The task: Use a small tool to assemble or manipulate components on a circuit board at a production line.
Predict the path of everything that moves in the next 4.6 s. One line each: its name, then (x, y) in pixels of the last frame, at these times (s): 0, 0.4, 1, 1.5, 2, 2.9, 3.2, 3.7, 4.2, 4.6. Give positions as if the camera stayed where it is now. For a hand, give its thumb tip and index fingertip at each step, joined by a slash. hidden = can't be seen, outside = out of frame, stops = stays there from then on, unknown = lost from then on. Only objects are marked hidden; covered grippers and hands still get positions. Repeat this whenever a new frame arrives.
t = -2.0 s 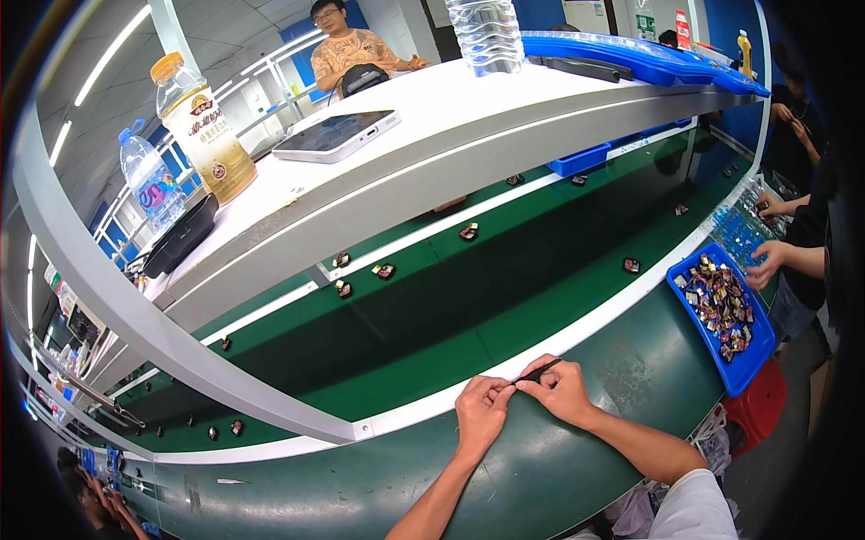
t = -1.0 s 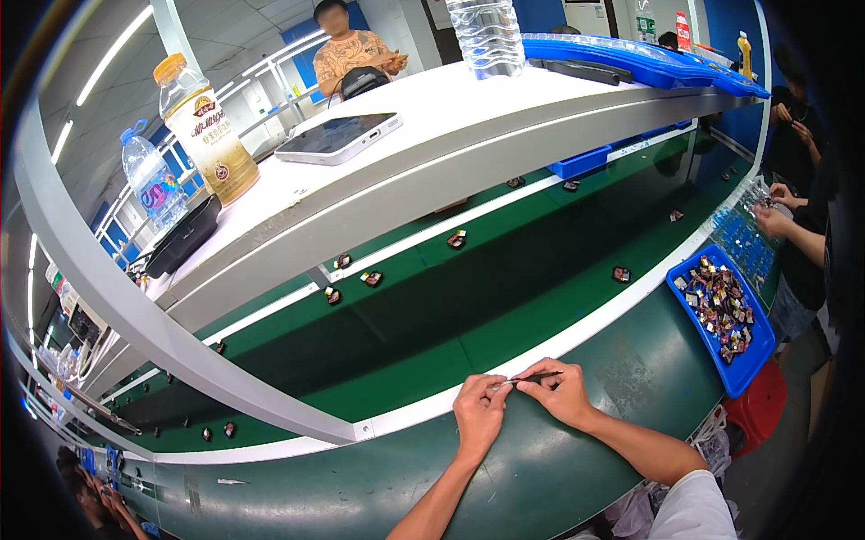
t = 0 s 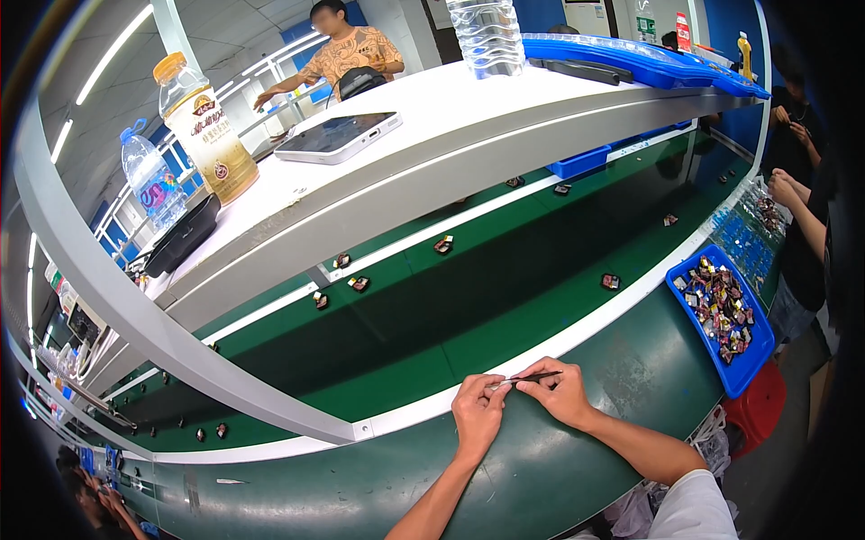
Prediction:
left hand: (506, 386)/(504, 379) (506, 385)/(502, 379) (505, 386)/(503, 381) (505, 387)/(503, 377) (507, 388)/(508, 379) (510, 388)/(509, 379) (510, 387)/(508, 376) (503, 385)/(502, 376) (500, 386)/(492, 367) (498, 390)/(485, 367)

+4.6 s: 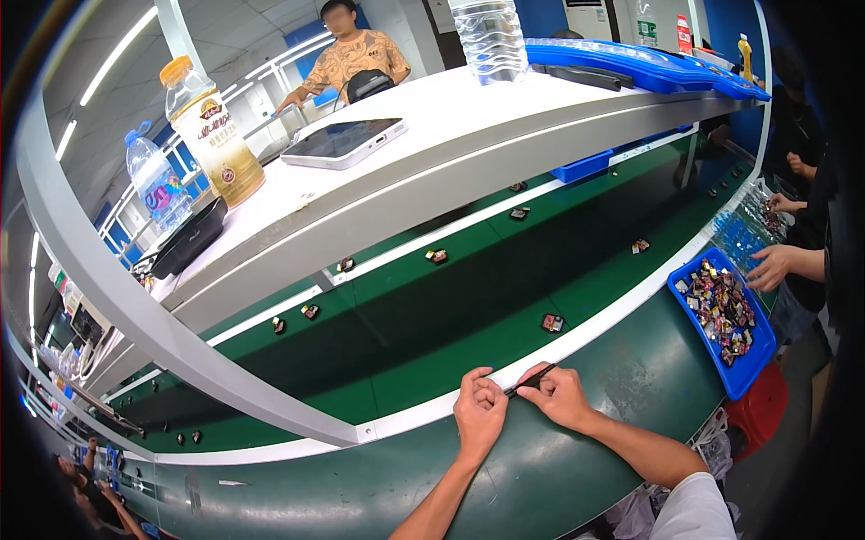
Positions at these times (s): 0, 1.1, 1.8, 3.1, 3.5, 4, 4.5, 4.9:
black tweezers: (531, 378) (531, 381) (531, 380) (532, 380) (546, 364) (533, 361) (525, 364) (530, 368)
small black circuit board module: (551, 323) (551, 323) (551, 323) (551, 323) (551, 323) (551, 323) (478, 363) (442, 363)
left hand: (501, 393)/(488, 370) (499, 392)/(491, 373) (498, 382)/(496, 382) (503, 390)/(499, 390) (506, 384)/(509, 394) (458, 341)/(456, 338) (459, 353)/(452, 351) (431, 357)/(428, 358)
right hand: (520, 389)/(524, 380) (521, 390)/(525, 381) (520, 390)/(524, 381) (520, 390)/(524, 382) (532, 369)/(536, 365) (522, 368)/(526, 361) (514, 374)/(520, 367) (516, 376)/(521, 370)

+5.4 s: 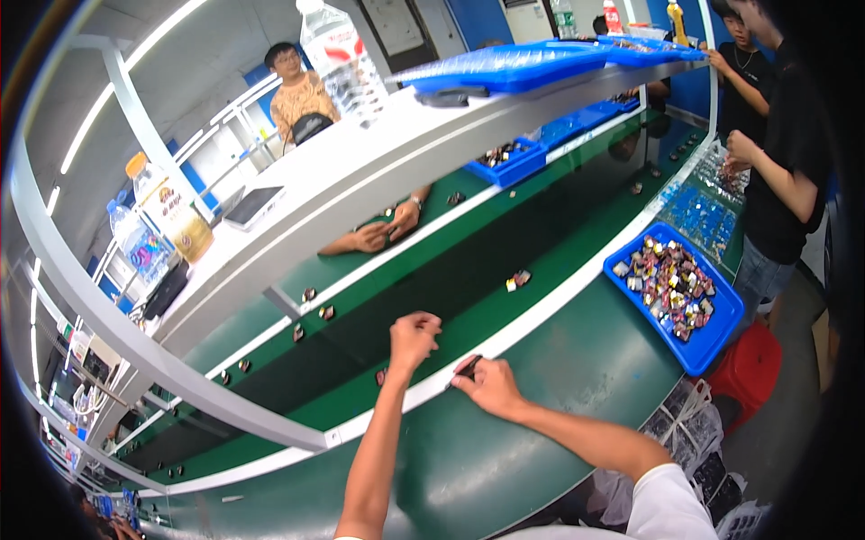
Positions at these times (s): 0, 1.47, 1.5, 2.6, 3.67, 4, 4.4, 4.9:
black circuit board module with yellow-taped battery: (518, 281) (434, 335) (428, 343) (401, 400) (405, 399) stops
left hand: (437, 320)/(438, 319) (434, 326)/(440, 326) (428, 336)/(434, 335) (439, 394)/(438, 383) (442, 397)/(442, 384) stops

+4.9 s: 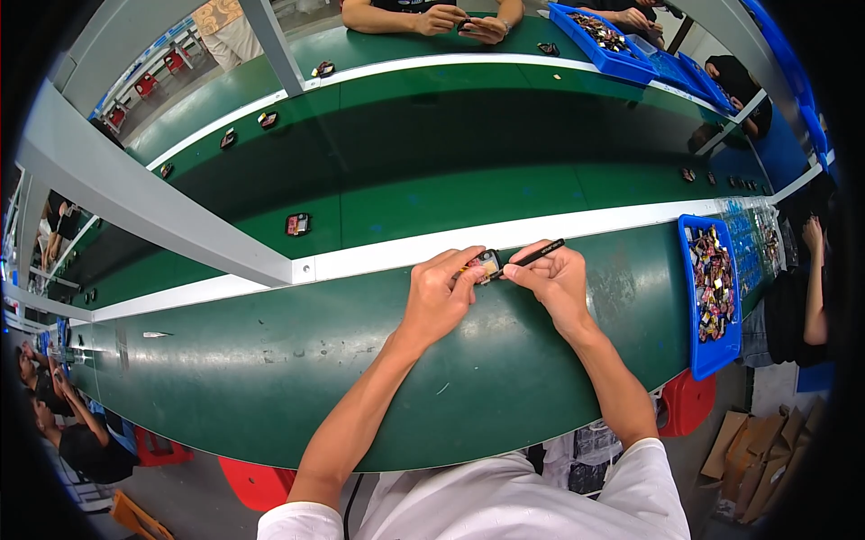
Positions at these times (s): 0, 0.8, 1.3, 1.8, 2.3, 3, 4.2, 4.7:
black tweezers: (530, 258) (529, 271) (525, 273) (525, 272) (522, 278) (523, 286) (511, 291) (510, 253)
black circuit board module with yellow-taped battery: (482, 266) (480, 266) (479, 267) (478, 271) (478, 271) (475, 269) (471, 268) (396, 196)
left hand: (478, 267)/(484, 250) (473, 262)/(483, 251) (475, 263)/(484, 252) (476, 265)/(486, 255) (474, 264)/(482, 255) (479, 264)/(481, 258) (477, 270)/(474, 259) (410, 192)/(400, 188)
right hand: (510, 269)/(513, 261) (505, 276)/(511, 269) (503, 277)/(510, 270) (502, 279)/(509, 271) (500, 283)/(506, 278) (501, 286)/(506, 284) (495, 288)/(496, 289) (498, 259)/(507, 249)

